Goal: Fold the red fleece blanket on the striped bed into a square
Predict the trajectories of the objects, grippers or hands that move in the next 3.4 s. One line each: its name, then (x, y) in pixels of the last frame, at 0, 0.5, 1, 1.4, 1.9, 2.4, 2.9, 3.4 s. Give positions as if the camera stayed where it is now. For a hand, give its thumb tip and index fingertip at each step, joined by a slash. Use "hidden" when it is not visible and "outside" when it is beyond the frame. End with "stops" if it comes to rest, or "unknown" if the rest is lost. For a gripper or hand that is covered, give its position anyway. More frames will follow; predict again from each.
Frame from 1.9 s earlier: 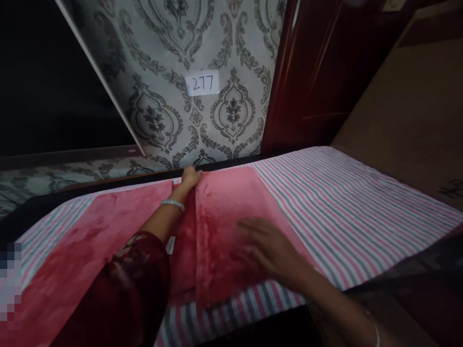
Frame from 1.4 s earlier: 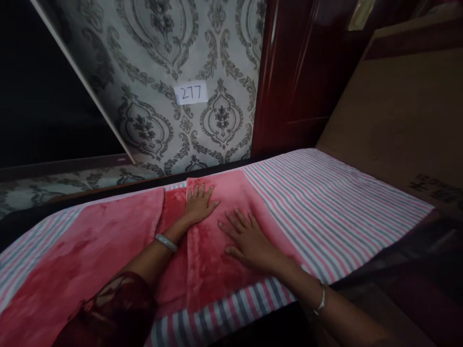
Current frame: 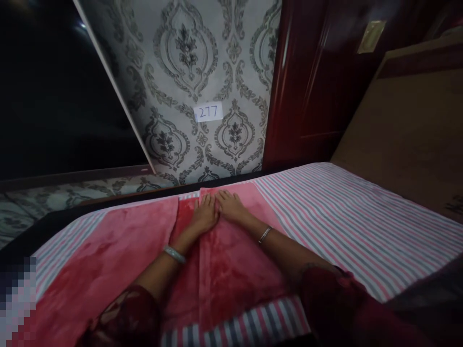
left hand: (217, 210)/(215, 198) (216, 210)/(213, 198) (212, 208)/(209, 199) (212, 206)/(210, 196) (240, 293)/(232, 253) (185, 267)/(180, 238) (177, 237)/(169, 221) (239, 319)/(234, 270)
right hand: (219, 206)/(215, 196) (246, 186)/(249, 179) (236, 193)/(237, 186) (253, 211)/(254, 197) (256, 255)/(253, 233) (302, 261)/(297, 243) (299, 259)/(295, 242) (291, 259)/(291, 237)

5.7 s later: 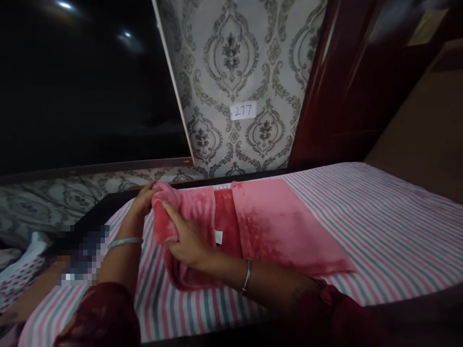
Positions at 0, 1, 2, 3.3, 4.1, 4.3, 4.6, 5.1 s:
red fleece blanket: (239, 229) (275, 217) (282, 216) (267, 224) stops
left hand: (164, 183)/(162, 175) (277, 174)/(270, 176) unknown
right hand: (166, 243)/(164, 200) (319, 235)/(314, 205) (329, 233)/(317, 217) (332, 253)/(314, 246) (272, 232)/(261, 215) (272, 234)/(261, 218) (272, 228)/(258, 217) (254, 201)/(245, 191)

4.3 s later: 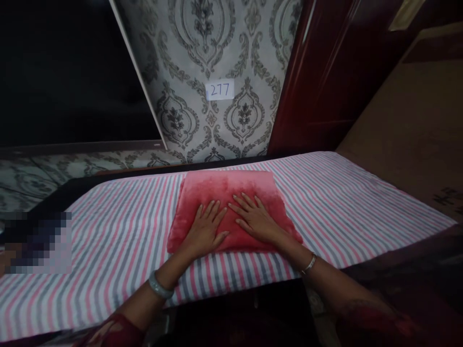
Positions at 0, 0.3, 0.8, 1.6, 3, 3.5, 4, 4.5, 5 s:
left hand: (226, 231)/(225, 209) (233, 245)/(235, 221) (239, 261)/(243, 235) (272, 257)/(276, 229) (220, 253)/(219, 227) (222, 246)/(224, 224) (248, 255)/(252, 230) (233, 200)/(236, 187) (223, 189)/(221, 177)
right hand: (236, 220)/(228, 205) (235, 215)/(224, 205) (225, 188)/(217, 179) (247, 201)/(238, 189) (198, 182)/(192, 177) (210, 199)/(200, 192) (237, 176)/(234, 170) (249, 212)/(246, 193) unknown

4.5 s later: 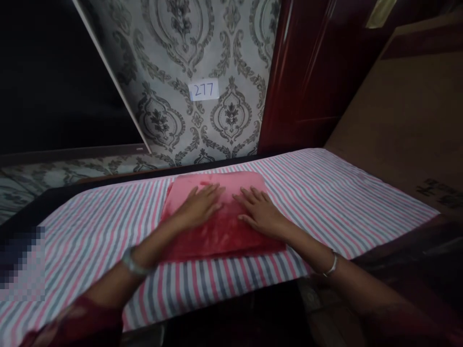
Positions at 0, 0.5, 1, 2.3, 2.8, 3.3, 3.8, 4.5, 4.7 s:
red fleece blanket: (221, 214) (221, 214) (221, 214) (218, 227) (224, 233) (223, 229) stops
left hand: (219, 206)/(223, 191) (212, 194)/(209, 181) (185, 235)/(188, 215) (161, 160)/(160, 156) (183, 184)/(178, 188) (188, 181)/(183, 180) (224, 227)/(221, 204) (214, 208)/(222, 197) (206, 200)/(212, 189)

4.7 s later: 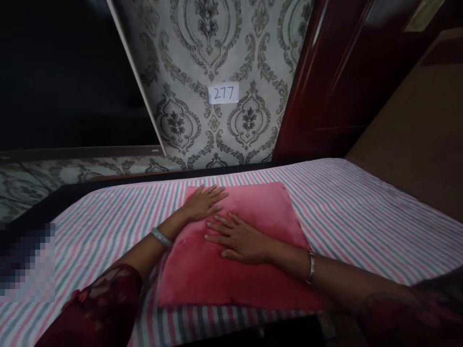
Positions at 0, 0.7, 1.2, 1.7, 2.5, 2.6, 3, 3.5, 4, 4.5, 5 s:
red fleece blanket: (239, 243) (239, 243) (239, 243) (239, 243) (242, 242) (241, 239) (234, 220) (232, 232) stops
left hand: (222, 208)/(228, 196) (227, 207)/(224, 192) (200, 203)/(194, 190) (210, 271)/(209, 240) (190, 217)/(180, 208) (191, 215)/(182, 206) (181, 203)/(171, 188) (211, 222)/(213, 210) (229, 278)/(234, 246) (217, 195)/(208, 185) (214, 198)/(207, 188)
right hand: (219, 257)/(205, 237) (250, 203)/(245, 192) (269, 197)/(268, 186) (274, 262)/(268, 235) (290, 220)/(294, 206) (286, 219)/(291, 204) (286, 206)/(291, 183) (242, 224)/(229, 208) (234, 191)/(228, 181) (236, 181)/(238, 181) (240, 184)/(240, 186)

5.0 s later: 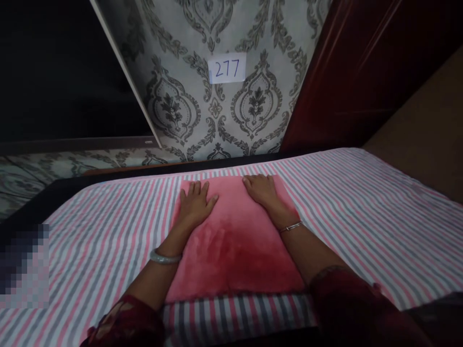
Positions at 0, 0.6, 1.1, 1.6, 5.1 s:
red fleece blanket: (235, 236) (235, 236) (236, 235) (239, 235) (226, 230)
left hand: (216, 195)/(208, 183) (214, 191)/(206, 179) (179, 219)/(173, 213) unknown
right hand: (245, 178)/(245, 180) (278, 177)/(278, 170) (312, 219)/(304, 222) (331, 270)/(321, 262) unknown

